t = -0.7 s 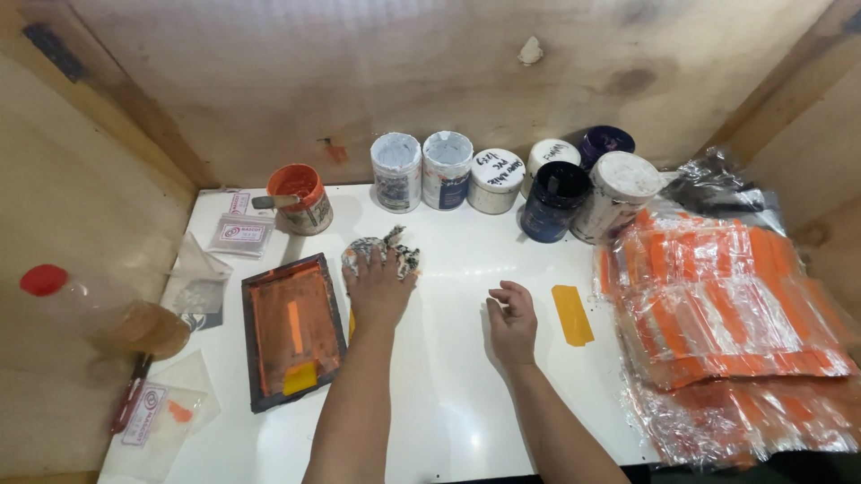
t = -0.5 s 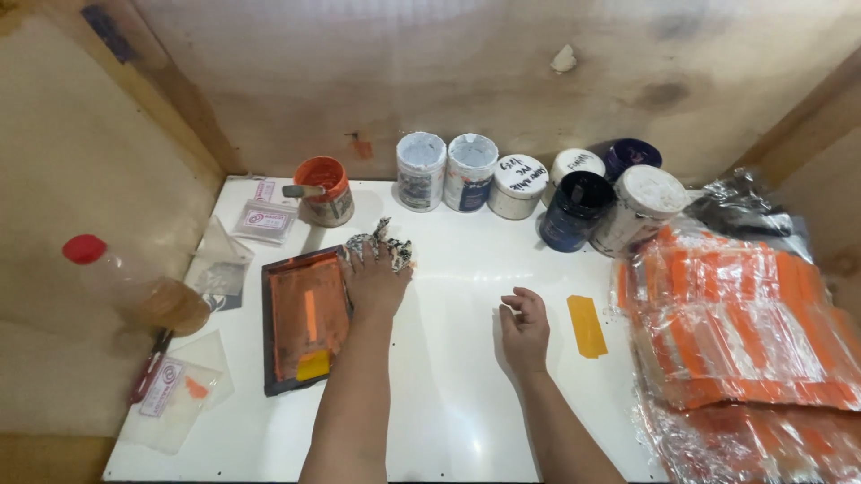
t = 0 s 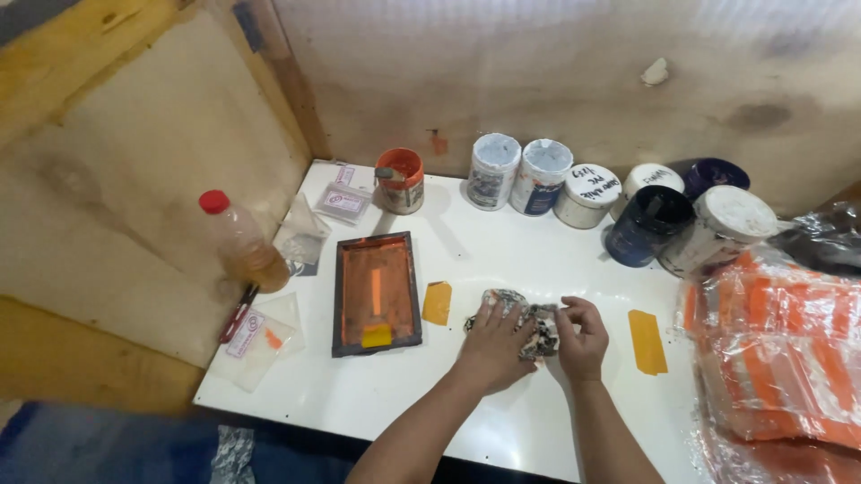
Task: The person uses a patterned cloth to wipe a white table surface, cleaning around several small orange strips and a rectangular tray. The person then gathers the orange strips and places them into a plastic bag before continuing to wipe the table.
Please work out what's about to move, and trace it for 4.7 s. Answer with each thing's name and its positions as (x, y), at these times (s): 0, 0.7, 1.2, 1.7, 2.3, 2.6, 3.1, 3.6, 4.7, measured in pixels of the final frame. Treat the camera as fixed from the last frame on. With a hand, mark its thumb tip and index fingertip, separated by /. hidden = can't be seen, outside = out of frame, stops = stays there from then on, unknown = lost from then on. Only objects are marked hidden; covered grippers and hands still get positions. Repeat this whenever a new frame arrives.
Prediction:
black and white patterned cloth: (517, 323) (447, 212) stops
clear plastic bag: (301, 231) (301, 231) (316, 220) (334, 207) (501, 281) (539, 326) (527, 324) (532, 323) (571, 325)
left hand: (540, 366)/(535, 322) (361, 254)/(340, 241) (349, 234)/(343, 242) (306, 208)/(308, 208) (505, 316)/(504, 299) (533, 329)/(508, 317) (533, 335)/(511, 304) (504, 320)/(507, 323) (506, 321)/(508, 318)
right hand: (559, 310)/(563, 318) (446, 293)/(455, 267) (462, 271)/(462, 267) (468, 278)/(467, 276) (531, 289)/(500, 281) (544, 327)/(533, 331) (552, 321)/(535, 315) (578, 314)/(559, 310) (644, 320)/(636, 320)

